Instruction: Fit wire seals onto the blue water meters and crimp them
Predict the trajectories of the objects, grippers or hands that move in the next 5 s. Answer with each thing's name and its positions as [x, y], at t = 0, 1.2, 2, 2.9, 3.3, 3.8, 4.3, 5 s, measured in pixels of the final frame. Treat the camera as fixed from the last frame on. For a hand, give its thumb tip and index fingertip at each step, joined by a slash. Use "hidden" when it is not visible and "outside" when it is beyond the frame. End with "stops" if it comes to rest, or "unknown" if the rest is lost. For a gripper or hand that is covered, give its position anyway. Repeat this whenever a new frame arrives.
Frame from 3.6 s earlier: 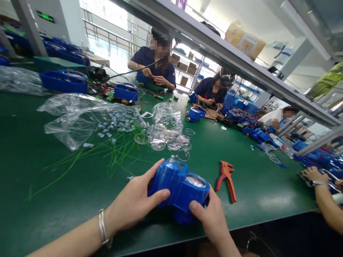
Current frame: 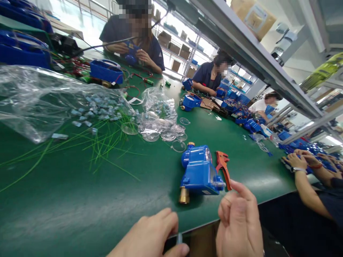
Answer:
light blue seal with green wire: hidden [197, 202] hidden [195, 201] [190, 201] [186, 203] [184, 201] [183, 193]
right hand: [243, 202]/[231, 191] [198, 177]/[198, 179] [203, 206]/[200, 195] [193, 212]/[198, 198] [187, 211]/[195, 197] [181, 217]/[192, 200] [178, 214]/[200, 193] [182, 201]/[192, 192]

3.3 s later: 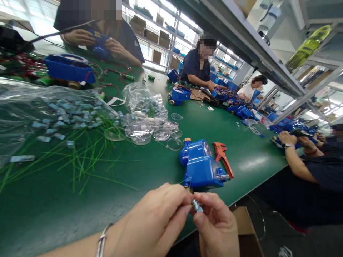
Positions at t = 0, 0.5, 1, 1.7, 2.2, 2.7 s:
light blue seal with green wire: [197, 206] [194, 209] [191, 208] [189, 199] stops
left hand: [187, 209]/[191, 216] [186, 211]/[188, 222] [184, 206]/[191, 202] [187, 189]/[191, 202] [189, 193]/[188, 202] [189, 191]/[188, 203]
right hand: [196, 219]/[203, 202] [190, 225]/[200, 206] [187, 224]/[208, 197] [189, 208]/[198, 198] [191, 211]/[190, 201] [191, 203]/[182, 215]

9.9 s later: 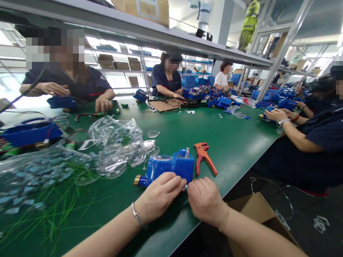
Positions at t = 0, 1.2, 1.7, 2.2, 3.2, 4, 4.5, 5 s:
blue water meter: [169, 169] [169, 169] [169, 169] [171, 176] [149, 191] [146, 187] stops
left hand: [181, 191]/[188, 184] [183, 192]/[188, 185] [180, 190]/[189, 181] [181, 196]/[162, 164] [77, 232]/[85, 217] unknown
right hand: [190, 192]/[188, 194] [189, 191]/[189, 196] [196, 181]/[191, 194] [201, 166]/[191, 158] [122, 230]/[121, 207] unknown

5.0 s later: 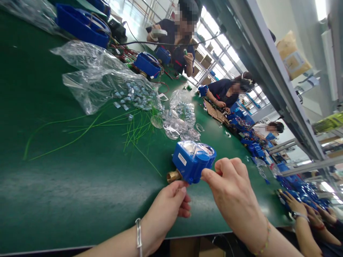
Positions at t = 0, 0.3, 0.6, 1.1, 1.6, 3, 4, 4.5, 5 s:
light blue seal with green wire: hidden hidden hidden hidden hidden [202, 205] [197, 208] [197, 210] [196, 211]
left hand: [189, 188]/[191, 187] [188, 188]/[191, 187] [189, 189]/[191, 187] [191, 188]/[193, 186] [191, 188]/[194, 186] [181, 246]/outside [196, 203]/[195, 210] stops
right hand: [209, 178]/[207, 182] [211, 178]/[207, 181] [209, 178]/[207, 181] [207, 180]/[205, 184] [210, 181]/[207, 184] [209, 209]/[207, 203] [207, 209]/[216, 201] [207, 212]/[215, 204] [207, 211]/[214, 204]

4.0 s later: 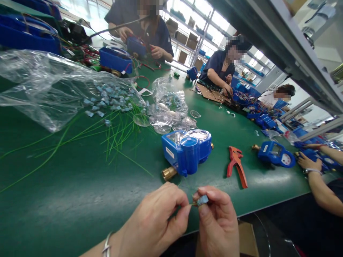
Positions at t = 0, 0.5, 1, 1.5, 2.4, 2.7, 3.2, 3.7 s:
light blue seal with green wire: [202, 201] [201, 203] [200, 204] [198, 205] [196, 205] [189, 212] stops
left hand: [186, 206]/[185, 216] [184, 207]/[184, 217] [184, 207]/[186, 216] [187, 209]/[190, 216] [183, 199]/[162, 183] [187, 209]/[178, 241] [186, 206]/[184, 224] [185, 208]/[186, 220]
right hand: [203, 209]/[211, 198] [203, 211]/[209, 202] [202, 211]/[207, 203] [198, 213]/[200, 201] [200, 214]/[199, 204] [191, 219]/[193, 217] [197, 218]/[191, 209] [192, 212]/[187, 226]

